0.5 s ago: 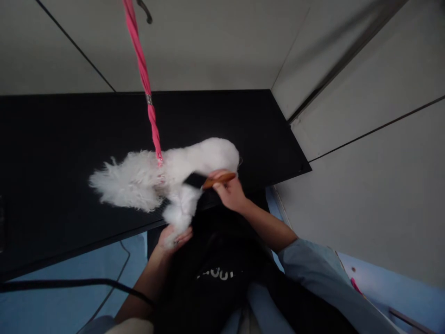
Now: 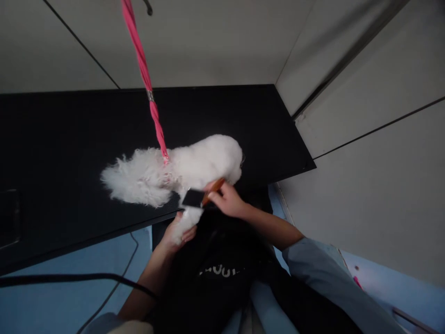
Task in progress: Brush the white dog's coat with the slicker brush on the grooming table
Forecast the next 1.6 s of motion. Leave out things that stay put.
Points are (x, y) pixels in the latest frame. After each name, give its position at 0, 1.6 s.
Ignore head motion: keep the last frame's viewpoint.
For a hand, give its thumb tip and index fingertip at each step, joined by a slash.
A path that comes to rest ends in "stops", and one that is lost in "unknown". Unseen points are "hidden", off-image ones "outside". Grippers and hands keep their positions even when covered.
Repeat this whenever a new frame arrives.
slicker brush with wooden handle: (203, 198) (211, 217)
small white dog: (181, 170) (185, 178)
left hand: (185, 213)/(187, 224) (182, 238)/(168, 253)
right hand: (213, 187)/(213, 185) (220, 212)/(221, 208)

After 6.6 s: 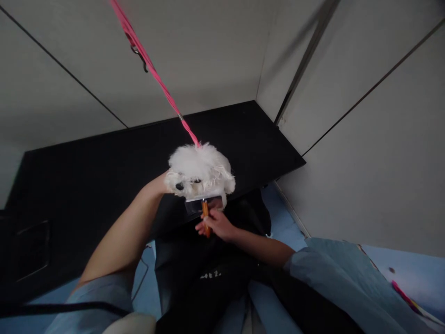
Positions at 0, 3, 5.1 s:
slicker brush with wooden handle: (205, 210) (202, 233) (200, 227)
left hand: (187, 190)/(183, 179) (192, 183)/(193, 168) (197, 175)/(193, 164)
right hand: (195, 214)/(201, 218) (195, 233)/(201, 236) (192, 223)/(199, 227)

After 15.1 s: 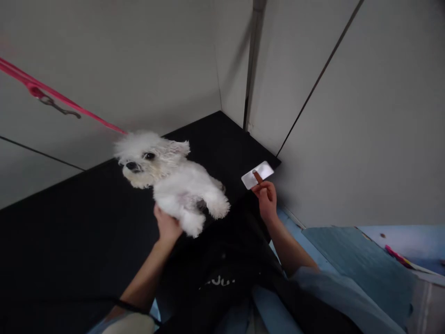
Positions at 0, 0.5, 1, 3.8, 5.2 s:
slicker brush with wooden handle: (259, 179) (234, 166) (195, 118) (171, 173) (150, 172)
small white dog: (175, 181) (190, 168) (166, 144) (108, 94) (83, 105)
left hand: (187, 202)/(178, 196) (192, 193)/(197, 185) (182, 161)/(176, 156) outside/(66, 110) outside/(49, 121)
right hand: (259, 186)/(259, 186) (212, 183)/(217, 181) (188, 151)/(174, 139) (161, 197)/(168, 198) (137, 199)/(145, 199)

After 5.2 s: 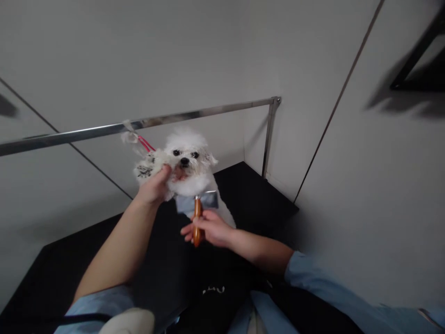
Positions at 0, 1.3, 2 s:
slicker brush with wooden handle: (197, 210) (219, 225) (213, 230)
small white dog: (189, 174) (190, 177) (200, 174)
left hand: (169, 166)/(172, 181) (149, 167)/(160, 177) (196, 149)/(192, 164)
right hand: (186, 230)/(190, 231) (211, 232)/(213, 233) (208, 230)/(211, 232)

